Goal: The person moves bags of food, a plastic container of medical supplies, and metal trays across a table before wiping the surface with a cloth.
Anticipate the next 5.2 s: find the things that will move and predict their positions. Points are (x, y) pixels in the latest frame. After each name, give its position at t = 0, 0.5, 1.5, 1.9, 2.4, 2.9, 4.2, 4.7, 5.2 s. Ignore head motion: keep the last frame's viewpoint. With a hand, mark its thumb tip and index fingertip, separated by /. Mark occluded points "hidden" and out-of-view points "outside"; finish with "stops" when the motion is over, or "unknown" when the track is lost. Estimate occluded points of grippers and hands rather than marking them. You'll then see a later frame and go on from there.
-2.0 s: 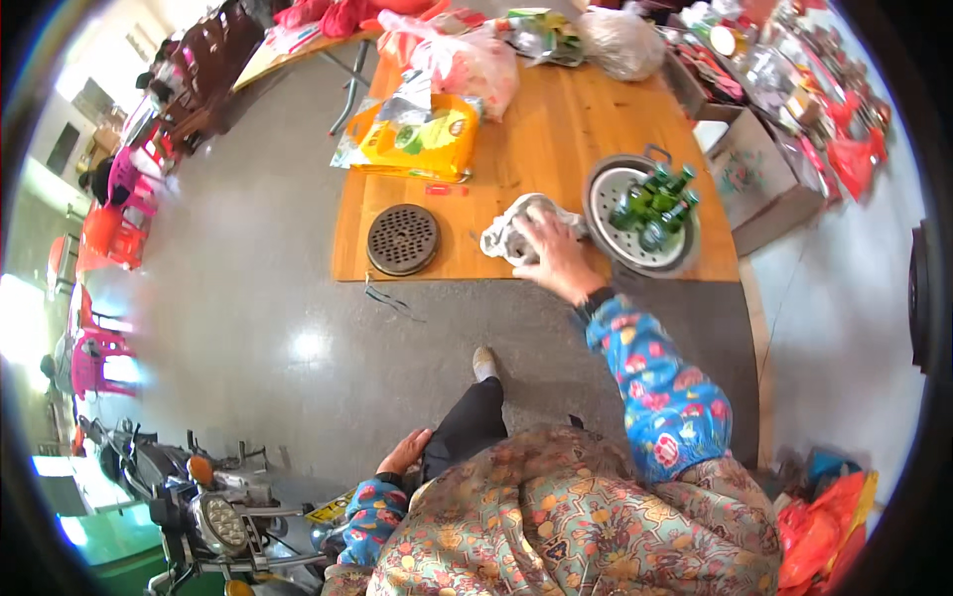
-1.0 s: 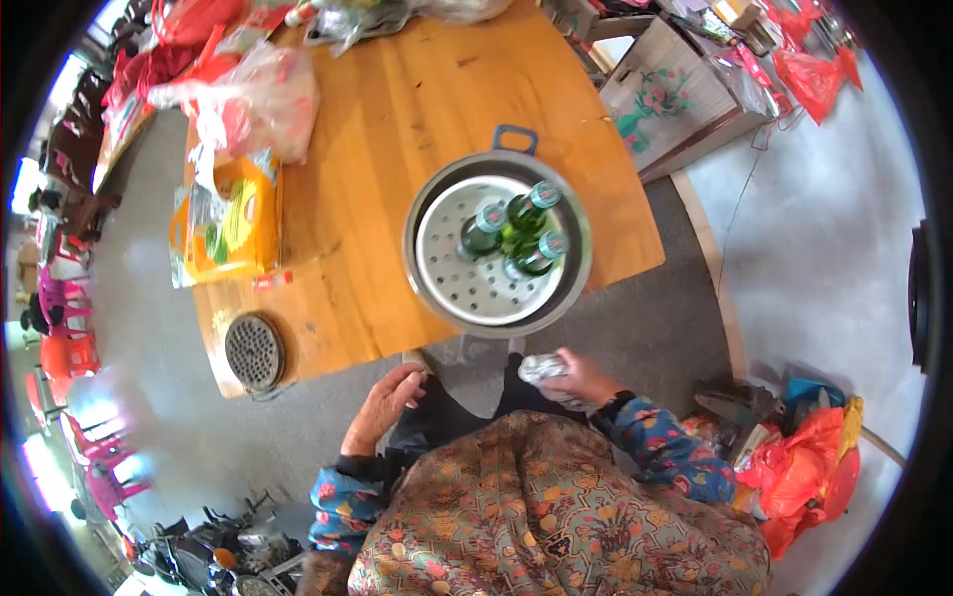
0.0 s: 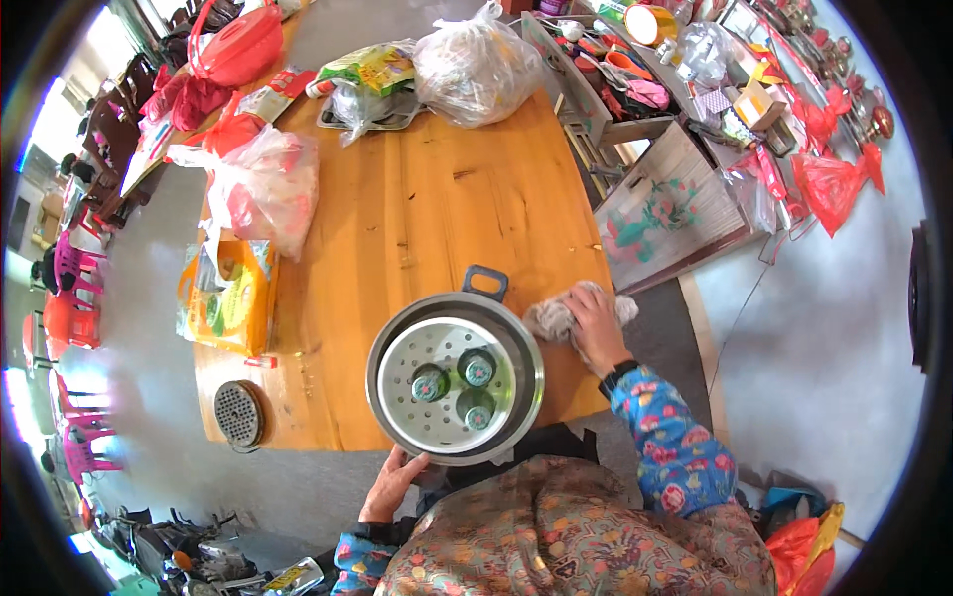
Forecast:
grey-white cloth: (573, 313) (524, 147) (575, 294) (587, 318) (518, 141) (463, 164) (357, 196) (463, 258) (579, 375)
metal steamer pot with green bottles: (454, 378) (447, 394) (456, 378) (454, 378) (455, 385) (460, 387) (452, 393) (451, 393) (465, 317)
left hand: (425, 451)/(424, 438) (412, 473)/(400, 453) (406, 445)/(406, 431) (413, 451)/(409, 431) (440, 485)/(429, 460) (438, 486)/(427, 459) (456, 496)/(431, 463) (441, 490)/(416, 448) (442, 407)/(422, 359)
right hand: (577, 318)/(568, 294) (526, 147)/(518, 129) (564, 322)/(562, 296) (580, 332)/(570, 308) (503, 142)/(509, 123) (463, 173)/(441, 161) (377, 206)/(354, 204) (478, 289)/(467, 282) (581, 389)/(570, 384)

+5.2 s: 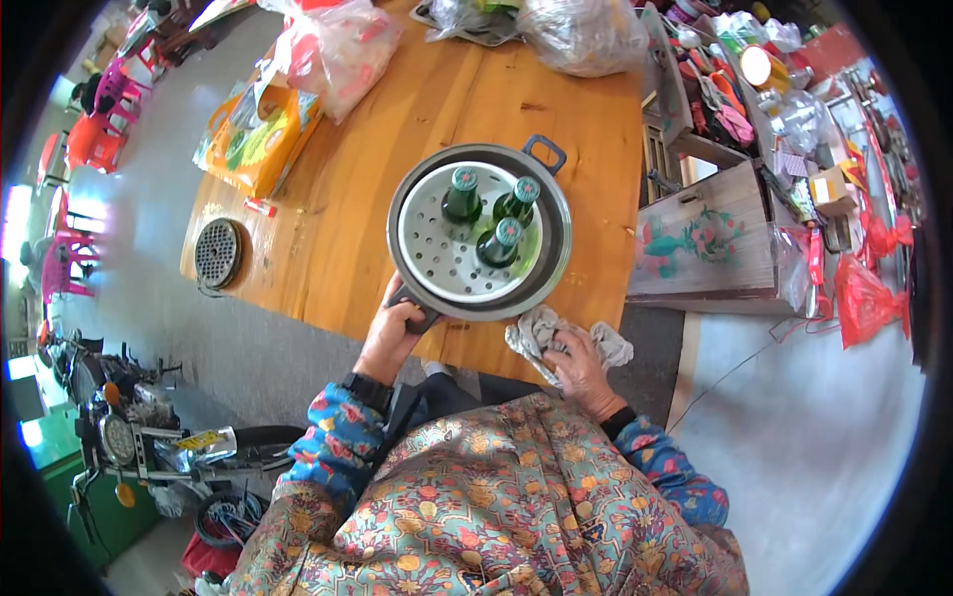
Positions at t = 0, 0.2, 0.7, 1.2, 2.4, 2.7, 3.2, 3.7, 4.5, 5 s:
grey-white cloth: (563, 344) (565, 339) (590, 308) (592, 275) (363, 352) (478, 352) (451, 300) (232, 287) stops
metal steamer pot with green bottles: (479, 232) (523, 184) (573, 133) stops
yellow-orange cracker bag: (258, 139) (258, 139) (258, 139) (258, 139) (258, 139) (258, 139) (258, 139) (258, 139) (259, 140) (317, 183)
left hand: (418, 313)/(419, 259) (470, 257)/(470, 207) (550, 202)/(521, 162) (493, 274)/(493, 256) (332, 363)/(331, 346) (325, 373)/(324, 358) (288, 348)/(287, 335) (233, 325)/(234, 314) (196, 292)/(202, 280) (200, 280)/(209, 270)
right hand: (559, 360)/(551, 349) (558, 357)/(550, 341) (601, 321)/(600, 304) (576, 311)/(596, 257) (365, 341)/(348, 328) (508, 325)/(500, 288) (475, 301)/(482, 270) (273, 229)/(295, 207) (299, 153)/(313, 147) (360, 235)/(378, 222)

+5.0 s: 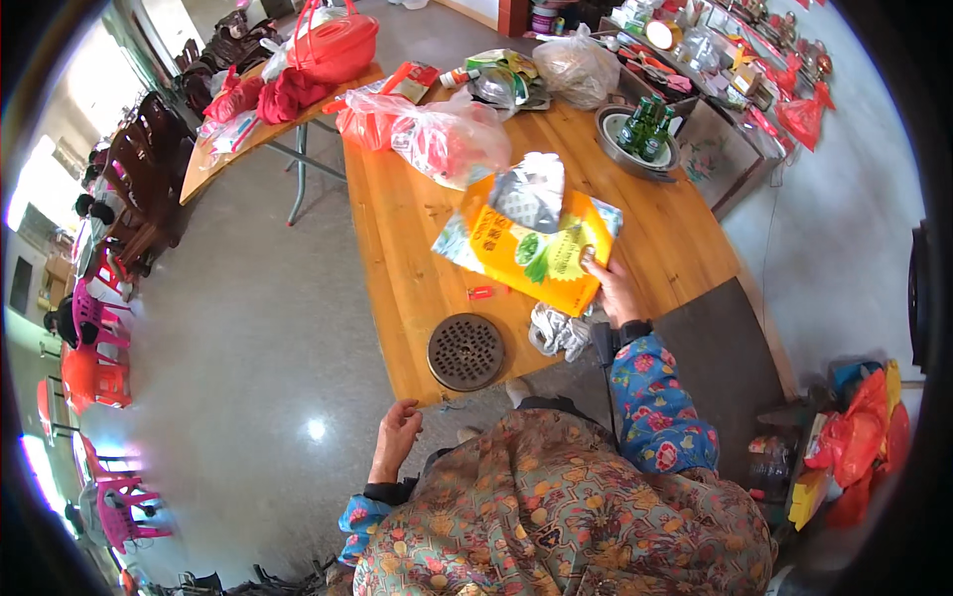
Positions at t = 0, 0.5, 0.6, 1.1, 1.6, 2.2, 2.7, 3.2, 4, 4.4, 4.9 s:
grey-white cloth: (560, 331) (560, 331) (560, 331) (560, 331) (566, 316) (568, 185) (564, 181) (548, 170) (374, 207) (413, 284) (558, 235)
yellow-orange cracker bag: (530, 241) (666, 256) (668, 251) (664, 242) stops
red lighter: (487, 292) (487, 292) (487, 292) (487, 292) (487, 292) (487, 284) (481, 303) (485, 299) (426, 371) (417, 365) (470, 320)
left hand: (418, 411)/(416, 399) (429, 404)/(427, 394) (431, 403)/(428, 393) (421, 376)/(416, 368) (481, 298)/(483, 289) (476, 299)/(474, 292) (478, 320)/(473, 309) (485, 319)/(477, 307) (430, 395)/(418, 384) (426, 384)/(416, 373) (467, 341)/(461, 326)
right hand: (589, 258)/(588, 248) (689, 292)/(689, 285) (692, 290)/(690, 287) (696, 309)/(699, 305) (572, 326)/(564, 305) (572, 162)/(570, 142) (571, 256)/(576, 253) (536, 177)/(539, 157) (362, 218)/(352, 213) (415, 320)/(393, 321) (547, 248)/(539, 229)

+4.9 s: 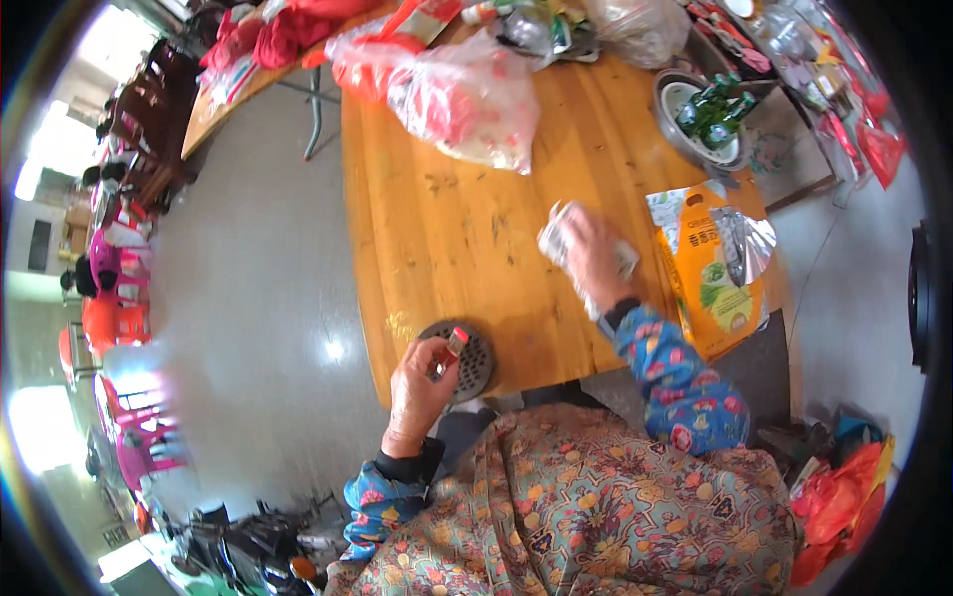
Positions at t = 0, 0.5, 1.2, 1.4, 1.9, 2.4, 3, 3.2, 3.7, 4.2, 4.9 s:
grey-white cloth: (578, 250) (599, 126) (526, 283) (570, 334) (617, 314) (529, 339) (513, 351) (492, 345) (424, 171) (389, 298) (543, 358)
red lighter: (451, 349) (497, 310) (499, 208) (542, 220) (552, 252) stops
round perforated metal tin: (459, 361) (459, 361) (459, 361) (459, 361) (459, 361) (449, 362) (433, 378) (379, 385) (324, 393) (320, 393) (359, 402)
left hand: (451, 361)/(446, 344) (489, 325)/(486, 310) (489, 222)/(483, 211) (528, 231)/(522, 221) (490, 258)/(479, 227) (414, 364)/(417, 350) (420, 365)/(423, 370) (367, 380)/(373, 378) (325, 422)/(328, 419) (318, 416)/(329, 409) (337, 400)/(352, 398)
right hand: (569, 242)/(562, 218) (604, 97)/(606, 82) (514, 302)/(503, 289) (565, 345)/(557, 336) (615, 326)/(614, 310) (512, 345)/(505, 329) (507, 356)/(496, 340) (500, 342)/(484, 332) (416, 154)/(402, 146) (387, 307)/(375, 307) (550, 348)/(544, 338)

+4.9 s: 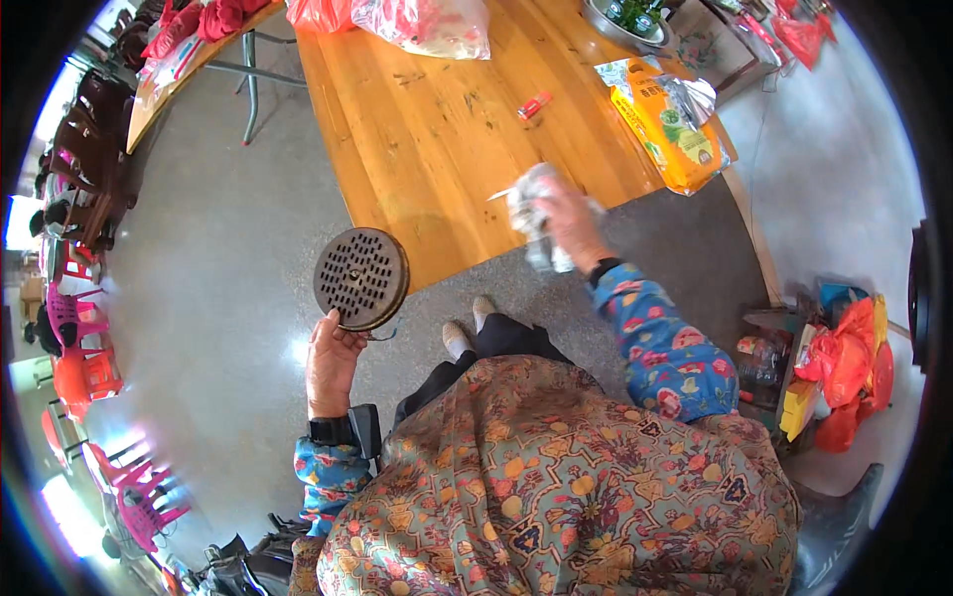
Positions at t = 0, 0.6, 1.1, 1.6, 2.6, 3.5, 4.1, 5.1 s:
grey-white cloth: (542, 213) (587, 230) (657, 293) (419, 122) (356, 131) stops
round perforated metal tin: (360, 279) (468, 237) (528, 201) (530, 197) (534, 189) stops
translucent bag with pink contents: (424, 24) (424, 24) (424, 24) (424, 24) (424, 24) (434, 9) (524, 13) (519, 15)
left hand: (328, 310)/(344, 307) (420, 248)/(427, 258) (498, 218)/(497, 220) (361, 261)/(368, 246) (244, 330)/(251, 328) (234, 160)/(241, 163) (262, 73)/(269, 74) (296, 20)/(304, 17)
right hand: (545, 206)/(537, 197) (591, 231)/(586, 219) (671, 284)/(673, 266) (470, 112)/(473, 83) (376, 136)/(380, 119) outside outside (319, 6)/outside

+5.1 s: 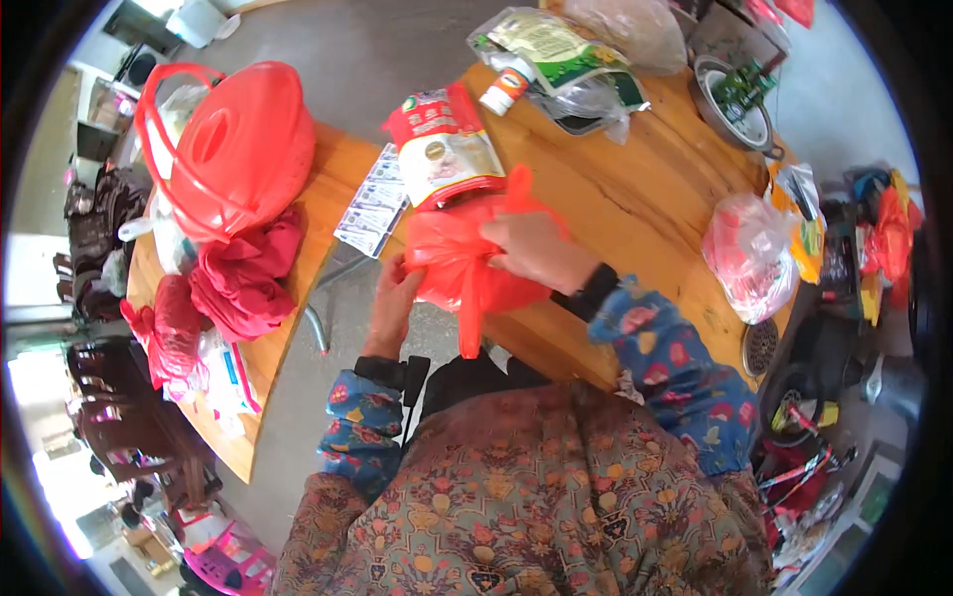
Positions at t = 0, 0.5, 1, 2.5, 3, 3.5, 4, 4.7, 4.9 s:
knotted red plastic bag: (479, 258) (636, 190) (717, 177) (662, 115) stops
small white bottle with orange label: (506, 89) (506, 89) (506, 89) (507, 82) (502, 69) (505, 60) (493, 29) hidden hidden
green and yellow food packets: (548, 48) (548, 48) (548, 48) (548, 48) (535, 14) outside outside outside outside
white tray of medical supplies: (581, 97) (581, 97) (581, 97) (581, 97) (581, 97) (581, 97) (581, 97) (581, 97) (533, 61)
left hand: (423, 264)/(416, 247) (455, 270)/(458, 262) (446, 297)/(445, 289) (504, 118)/(496, 94) (498, 98)/(489, 82) (495, 88)/(491, 72) (490, 54)/(476, 44) (499, 62)/(491, 56) (488, 53)/(485, 48)
right hand: (497, 258)/(485, 228) (676, 173)/(673, 164) (739, 162)/(741, 165) (573, 110)/(572, 67) (590, 16)/(591, 12) outside outside (559, 46)/(555, 40) (532, 38)/(527, 32)

